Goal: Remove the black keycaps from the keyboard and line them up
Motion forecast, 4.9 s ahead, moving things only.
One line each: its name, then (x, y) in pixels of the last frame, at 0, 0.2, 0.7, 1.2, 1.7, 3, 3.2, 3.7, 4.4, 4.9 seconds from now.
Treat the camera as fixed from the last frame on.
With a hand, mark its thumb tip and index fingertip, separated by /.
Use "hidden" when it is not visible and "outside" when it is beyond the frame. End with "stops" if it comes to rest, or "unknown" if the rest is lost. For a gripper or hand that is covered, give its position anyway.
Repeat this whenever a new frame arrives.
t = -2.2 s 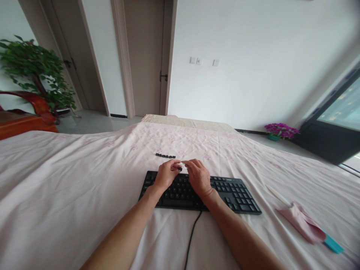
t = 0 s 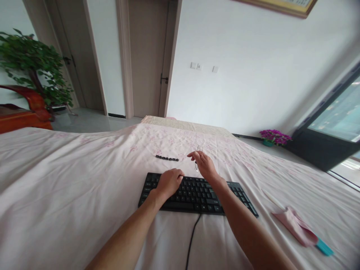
wire keycap puller: (197, 160) (193, 169) (193, 171) (192, 171) hidden (187, 176) (188, 174) (190, 173) hidden hidden
black keycap: hidden hidden hidden hidden hidden (184, 175) (185, 174) (188, 173) (184, 160) (181, 160)
left hand: (181, 177)/(185, 177) (182, 177)/(186, 177) (182, 177)/(188, 177) (185, 179)/(188, 177) (191, 176)/(189, 180) (181, 172)/(186, 167) (183, 172)/(187, 168) (186, 174)/(188, 171) (183, 176)/(189, 177) (183, 176)/(189, 177)
right hand: (195, 154)/(189, 157) (193, 164)/(191, 165) (190, 170)/(188, 173) (189, 171)/(188, 174) (190, 172)/(188, 176) (188, 177)/(185, 177) (189, 174)/(188, 175) (190, 173)/(188, 173) (185, 160)/(185, 161) (182, 159)/(182, 159)

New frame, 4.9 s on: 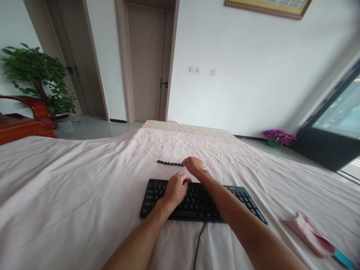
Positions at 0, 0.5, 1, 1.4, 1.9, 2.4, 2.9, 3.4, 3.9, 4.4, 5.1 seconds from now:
black keycap: hidden hidden hidden hidden hidden hidden hidden hidden (193, 178) (196, 174) (187, 166)
left hand: (185, 182)/(191, 183) (186, 183)/(192, 183) (188, 184)/(192, 181) (190, 185)/(193, 183) (189, 184)/(191, 183) (190, 185)/(194, 183) (195, 186)/(193, 185) (197, 183)/(197, 183) (192, 180)/(192, 172) (191, 179)/(192, 172) (191, 181)/(196, 180)
right hand: (184, 163)/(184, 164) (192, 158)/(189, 161) (202, 175)/(201, 175) (200, 176)/(197, 181) (193, 177)/(191, 180) (196, 176)/(193, 180) (196, 178)/(194, 182) (201, 177)/(197, 181) (199, 175)/(194, 173) (197, 172)/(196, 172) (189, 165)/(188, 165)

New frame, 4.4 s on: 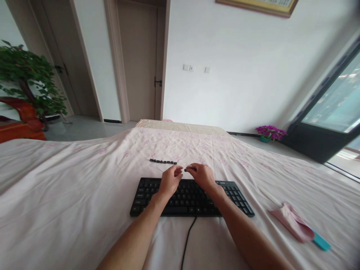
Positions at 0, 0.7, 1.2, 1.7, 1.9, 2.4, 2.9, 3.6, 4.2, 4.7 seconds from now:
black keycap: (186, 170) (179, 163) stops
left hand: (181, 175)/(183, 169) (181, 177)/(187, 176) (181, 178)/(187, 177) (184, 181)/(189, 179) (186, 182)/(189, 179) (187, 181)/(189, 181) (188, 181)/(189, 181) (192, 182)/(191, 182) (188, 178)/(189, 169) (187, 179)/(188, 169)
right hand: (187, 169)/(187, 169) (181, 162)/(180, 162) (185, 157)/(184, 162) (198, 168)/(192, 168) (198, 169)/(193, 173) (191, 172)/(189, 179) (191, 175)/(189, 180) (197, 174)/(193, 181) (202, 169)/(195, 167) (192, 176)/(192, 177)

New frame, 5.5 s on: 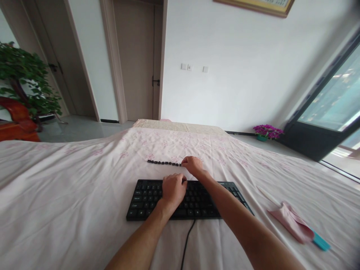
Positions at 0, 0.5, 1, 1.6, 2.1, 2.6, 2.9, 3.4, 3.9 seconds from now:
wire keycap puller: hidden hidden (205, 166) (203, 171) (203, 170) (204, 171) (207, 176) (198, 173) hidden
left hand: (186, 181)/(186, 181) (185, 182)/(186, 181) (186, 182)/(187, 181) (187, 183)/(191, 182) (188, 184)/(191, 181) (197, 184)/(195, 183) (198, 184)/(196, 185) (192, 180)/(192, 170) (190, 181)/(191, 170)
right hand: (184, 165)/(184, 164) (184, 163)/(184, 162) (201, 161)/(197, 163) (198, 174)/(195, 177) (197, 176)/(194, 180) (197, 177)/(195, 182) (201, 177)/(198, 181) (201, 174)/(195, 171) (195, 180)/(193, 178)

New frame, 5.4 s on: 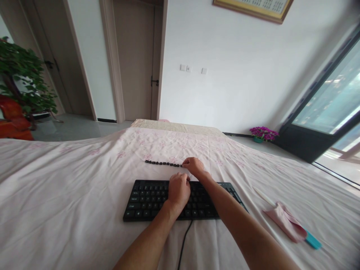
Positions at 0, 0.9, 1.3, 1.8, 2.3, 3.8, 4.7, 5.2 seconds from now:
wire keycap puller: hidden (203, 161) (203, 176) (203, 172) hidden hidden hidden hidden
black keycap: hidden hidden hidden hidden hidden (193, 171) (185, 167) (185, 167)
left hand: (185, 182)/(190, 182) (187, 182)/(190, 182) (190, 183)/(193, 183) (192, 185)/(194, 182) (198, 185)/(196, 183) (192, 181)/(190, 171) (192, 182)/(194, 182) (182, 170)/(186, 168)
right hand: (184, 166)/(185, 165) (201, 157)/(195, 162) (202, 172)/(199, 175) (198, 177)/(197, 181) (200, 178)/(197, 183) (195, 172)/(194, 171) (189, 164)/(187, 163) (227, 175)/(228, 181)

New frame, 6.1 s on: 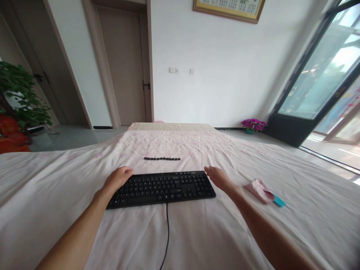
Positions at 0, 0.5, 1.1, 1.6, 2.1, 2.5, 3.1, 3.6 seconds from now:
left hand: (133, 172)/(133, 171) (171, 164)/(172, 165) (174, 168)/(175, 170) (173, 174)/(173, 175) (173, 173)/(173, 175) (173, 172)/(174, 175) (176, 173)/(175, 175) (177, 173)/(177, 173)
right hand: (206, 170)/(206, 174) (183, 156)/(183, 157) (179, 159)/(176, 165) (172, 164)/(172, 170) (173, 164)/(173, 170) (171, 166)/(172, 171) (176, 165)/(175, 171) (179, 166)/(175, 170)

